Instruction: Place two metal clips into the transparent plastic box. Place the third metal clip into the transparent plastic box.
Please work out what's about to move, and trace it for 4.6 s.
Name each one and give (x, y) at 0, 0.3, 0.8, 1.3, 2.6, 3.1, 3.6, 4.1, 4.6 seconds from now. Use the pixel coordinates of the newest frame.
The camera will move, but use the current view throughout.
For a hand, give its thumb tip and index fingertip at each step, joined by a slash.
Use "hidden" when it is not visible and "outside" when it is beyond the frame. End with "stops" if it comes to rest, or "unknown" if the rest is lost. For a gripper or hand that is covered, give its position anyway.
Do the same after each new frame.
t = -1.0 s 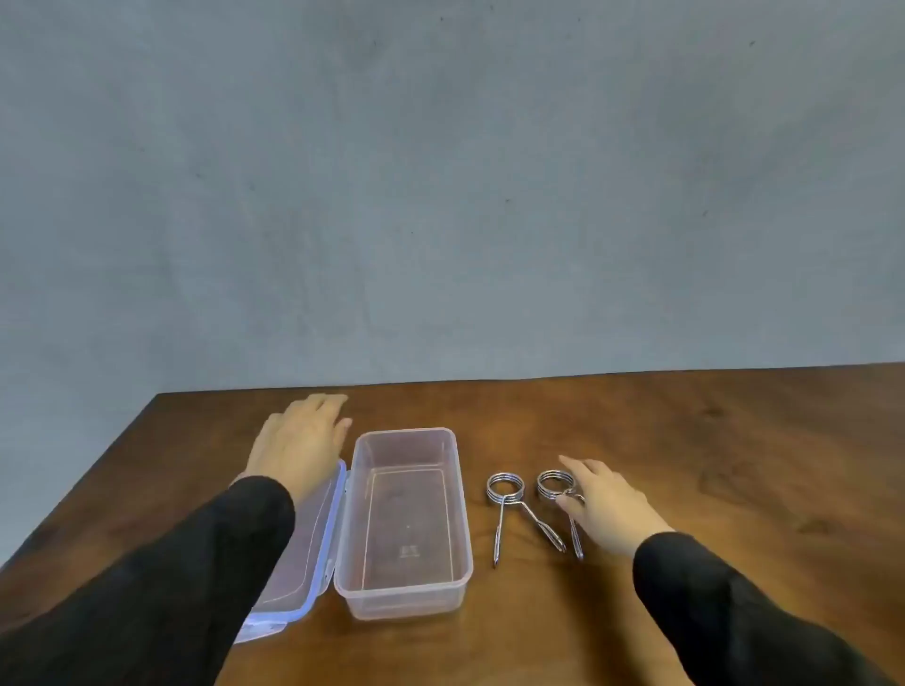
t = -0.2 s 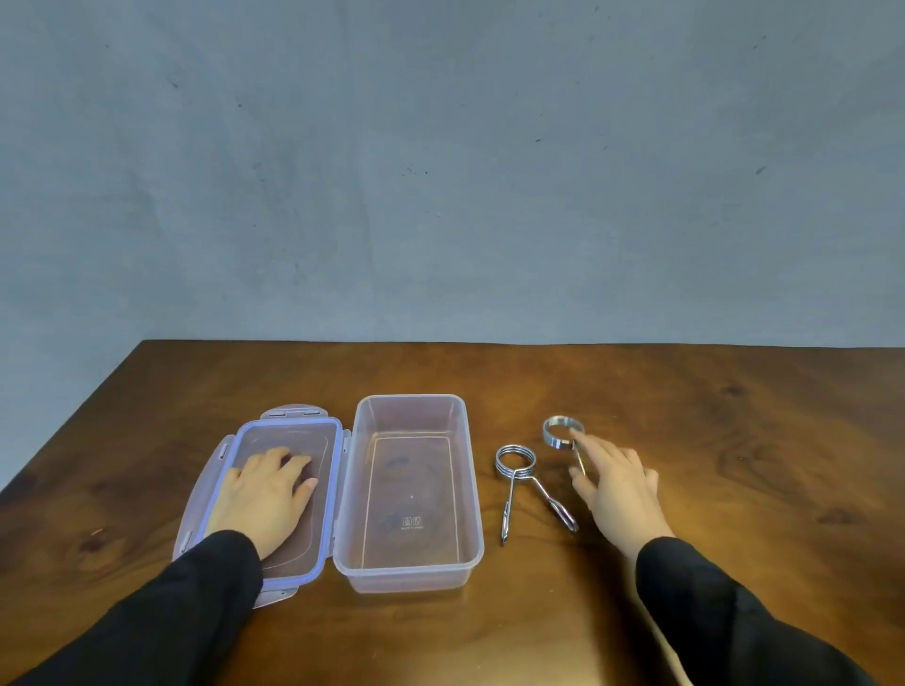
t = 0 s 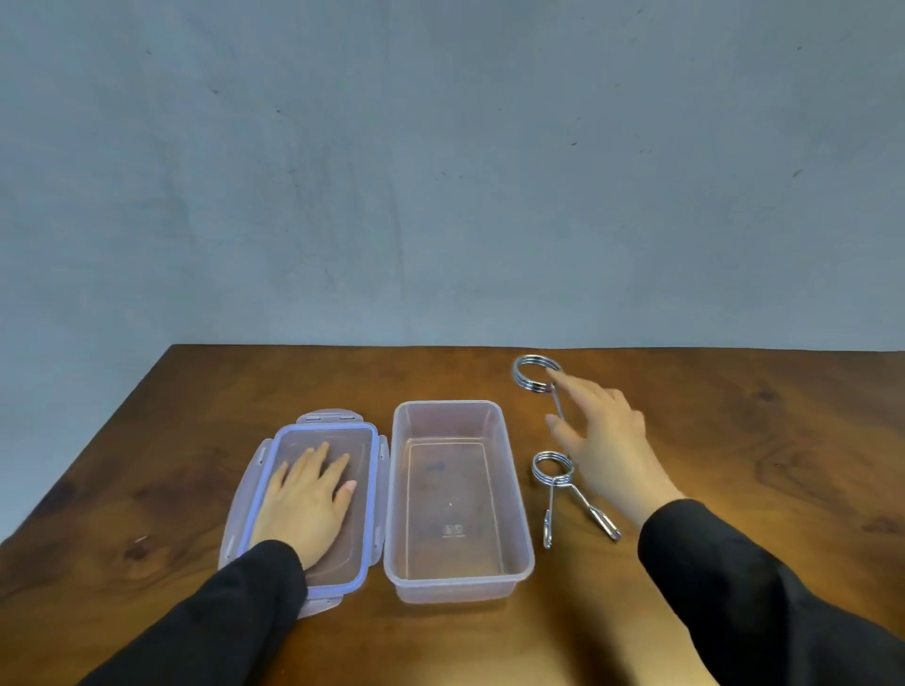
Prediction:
metal spring clip: (550, 392) (429, 439) (432, 461) stops
metal spring clip: (560, 485) (560, 485) (560, 485) (560, 485) (468, 396) (430, 452) stops
left hand: (348, 476)/(345, 451) (348, 475)/(343, 448) (349, 475)/(342, 449) (350, 477)/(343, 451) (350, 477)/(343, 449) (348, 475)/(342, 449) (350, 475)/(343, 448) (349, 475)/(343, 448) (385, 478)/(363, 494)
right hand: (550, 414)/(550, 371) (429, 449)/(426, 409) (424, 481)/(425, 440) (427, 456)/(433, 414) (463, 421)/(458, 370) (430, 467)/(420, 431) (426, 471)/(418, 432) (417, 456)/(436, 408) (504, 469)/(518, 441)

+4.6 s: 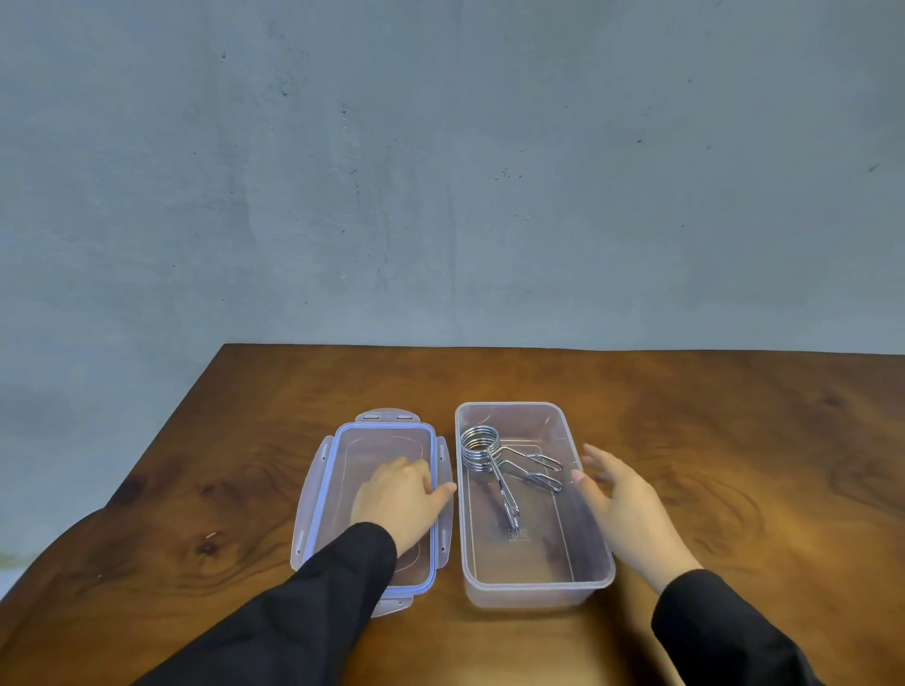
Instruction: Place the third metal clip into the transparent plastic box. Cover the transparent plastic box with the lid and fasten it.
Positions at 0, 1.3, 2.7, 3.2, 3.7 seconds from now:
clear lid with blue rim: (375, 505) (526, 378) (530, 491) stops
left hand: (449, 479)/(427, 495) (451, 319)/(464, 333) (454, 454)/(443, 460) (473, 482)/(463, 447) (470, 475)/(449, 432)
right hand: (573, 472)/(582, 444) (604, 401)/(560, 419) (591, 473)/(596, 472) (587, 482)/(559, 464) (598, 437)/(607, 411)

